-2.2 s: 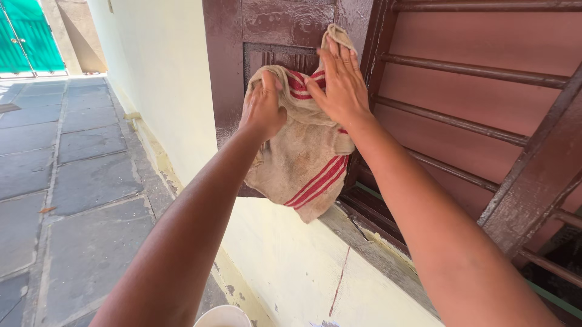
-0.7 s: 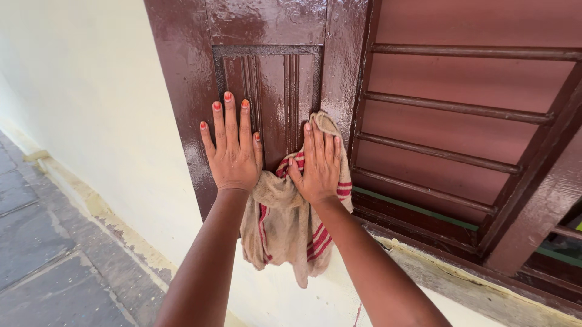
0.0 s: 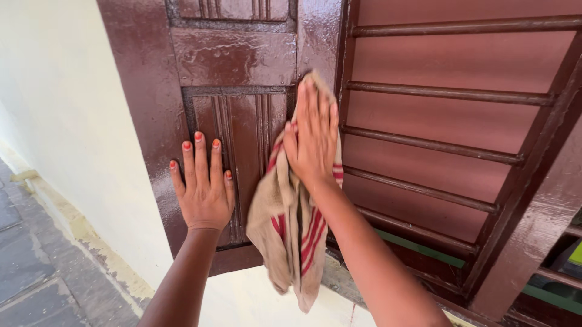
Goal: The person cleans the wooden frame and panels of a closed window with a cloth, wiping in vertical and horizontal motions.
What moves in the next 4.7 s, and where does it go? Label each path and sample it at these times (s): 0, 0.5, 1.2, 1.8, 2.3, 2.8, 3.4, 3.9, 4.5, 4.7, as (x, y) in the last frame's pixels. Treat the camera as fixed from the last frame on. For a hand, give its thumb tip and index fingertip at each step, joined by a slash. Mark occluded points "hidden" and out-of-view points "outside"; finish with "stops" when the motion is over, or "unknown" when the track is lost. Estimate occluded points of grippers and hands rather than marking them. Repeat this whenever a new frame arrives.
beige cloth with red stripes: (296, 200) (290, 238) (300, 253) (309, 242) (223, 212) (248, 248) (347, 296) (442, 293) (476, 259) (481, 197)
brown wooden window shutter: (232, 109) (232, 109) (232, 109) (238, 113) (245, 107) (262, 79) (344, 101) (388, 131) (370, 126) (370, 99)
left hand: (226, 173)/(215, 142) (224, 176)/(213, 145) (212, 181)/(188, 154) (185, 187)/(147, 168) (189, 187)/(175, 172) (214, 189)/(228, 189) (323, 226)/(320, 180) (404, 198)/(399, 154) (423, 178)/(427, 128) (399, 172)/(421, 132)
right hand: (294, 126)/(308, 89) (314, 174)/(338, 156) (334, 190)/(335, 187) (319, 157)/(322, 145) (239, 90)/(247, 72) (192, 127)/(204, 96) (333, 151)/(325, 138) (443, 157)/(432, 139) (475, 123)/(478, 102) (483, 24)/outside

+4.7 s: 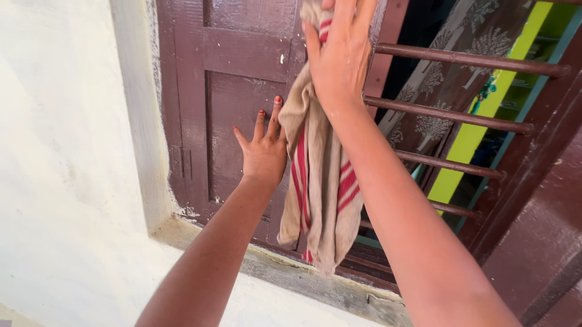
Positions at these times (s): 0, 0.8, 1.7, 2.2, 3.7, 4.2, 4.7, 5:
beige cloth with red stripes: (320, 159) (306, 153) (273, 173) (261, 171) (270, 170) (265, 191) (256, 179) (246, 182)
left hand: (274, 149)/(288, 115) (307, 189)/(271, 151) (258, 194)/(252, 168) (230, 183)/(231, 150) (258, 96)/(246, 63) (257, 96)/(250, 69) (255, 98)/(248, 68) (253, 99)/(241, 69)
right hand: (309, 27)/(326, 2) (270, 68)/(306, 14) (254, 109)/(266, 70) (269, 129)/(296, 94) (246, 112)/(243, 78) (283, 134)/(287, 117) (306, 61)/(310, 14) (308, 63)/(313, 21)

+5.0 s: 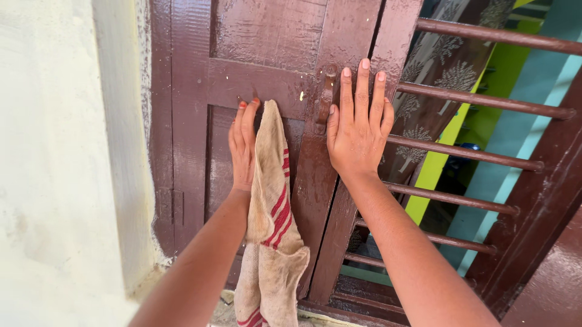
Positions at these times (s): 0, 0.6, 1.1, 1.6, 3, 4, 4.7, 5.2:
beige cloth with red stripes: (271, 223) (300, 191) (302, 196) (276, 180) (263, 159) (226, 162) (238, 198) (227, 182)
left hand: (278, 137)/(268, 107) (316, 87)/(320, 85) (295, 137)/(305, 100) (287, 105)/(298, 76) (273, 93)/(276, 54) (229, 69)/(209, 36) (276, 164)/(300, 140) (248, 154)/(282, 139)
right hand: (338, 107)/(349, 71) (341, 99)/(336, 76) (342, 93)/(339, 74) (341, 98)/(338, 76) (342, 98)/(340, 82) (343, 103)/(341, 82) stops

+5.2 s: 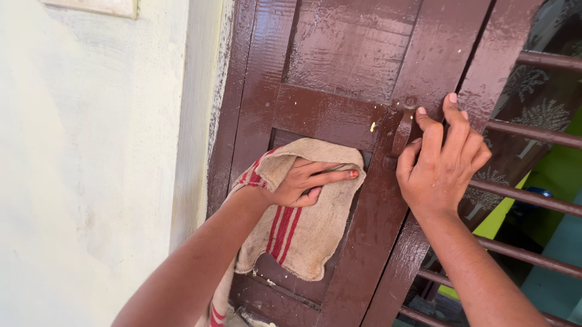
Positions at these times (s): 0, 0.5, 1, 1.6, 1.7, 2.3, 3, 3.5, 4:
beige cloth with red stripes: (286, 213) (253, 208) (250, 218) (253, 217) (255, 221) (249, 248) (311, 236) (328, 248) (317, 262)
left hand: (309, 186)/(349, 176) (270, 172)/(295, 149) (277, 174)/(282, 139) (282, 170)/(285, 132) (283, 172)/(285, 134) (283, 194)/(280, 159) (342, 177)/(335, 143) (368, 200)/(375, 158) (359, 223)/(370, 187)
right hand: (424, 146)/(422, 124) (426, 148)/(424, 125) (430, 149)/(425, 126) (396, 145)/(430, 110) (396, 142)/(431, 111) (398, 142)/(431, 111) (396, 145)/(430, 112) (393, 142)/(428, 114) (392, 144)/(426, 116)

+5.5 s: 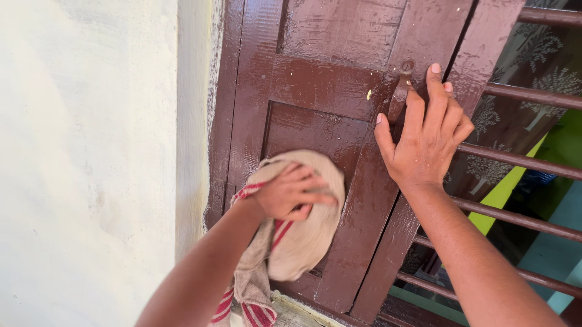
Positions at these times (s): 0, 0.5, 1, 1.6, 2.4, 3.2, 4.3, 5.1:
beige cloth with red stripes: (286, 223) (291, 206) (278, 224) (277, 212) (264, 145) (235, 212) (294, 171) (318, 179)
left hand: (304, 205)/(332, 202) (318, 152)/(303, 115) (292, 181)/(294, 151) (275, 161)/(272, 127) (260, 40)/(244, 4) (248, 145)/(220, 124) (328, 106)/(317, 70) (359, 121)/(366, 78)
right hand: (385, 119)/(413, 95) (387, 118)/(414, 96) (383, 117)/(412, 97) (380, 121)/(411, 94) (381, 124)/(409, 97) (381, 132)/(405, 104) (379, 121)/(415, 88) (378, 127)/(416, 85)

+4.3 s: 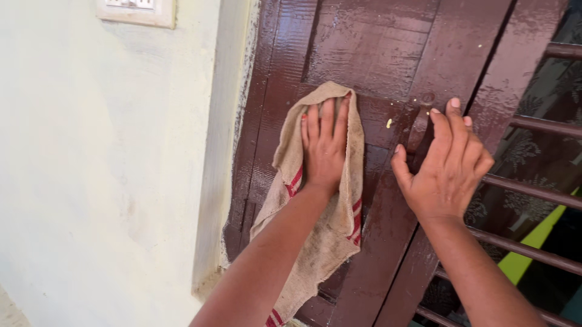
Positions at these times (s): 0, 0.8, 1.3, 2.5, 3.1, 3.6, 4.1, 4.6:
beige cloth with red stripes: (314, 195) (338, 204) (355, 196) (359, 165) (357, 152) (357, 162) (356, 157) (355, 149)
left hand: (349, 132)/(339, 98) (381, 148)/(388, 106) (398, 121)/(404, 88) (400, 115)/(451, 102) (403, 75)/(421, 32) (395, 98)/(419, 60) (389, 99)/(411, 62) (392, 96)/(416, 55)
right hand: (402, 148)/(439, 116) (401, 155)/(440, 113) (418, 154)/(439, 117) (429, 154)/(460, 119) (424, 157)/(450, 121) (402, 158)/(439, 117) (441, 104)/(453, 62) (448, 102)/(455, 58)

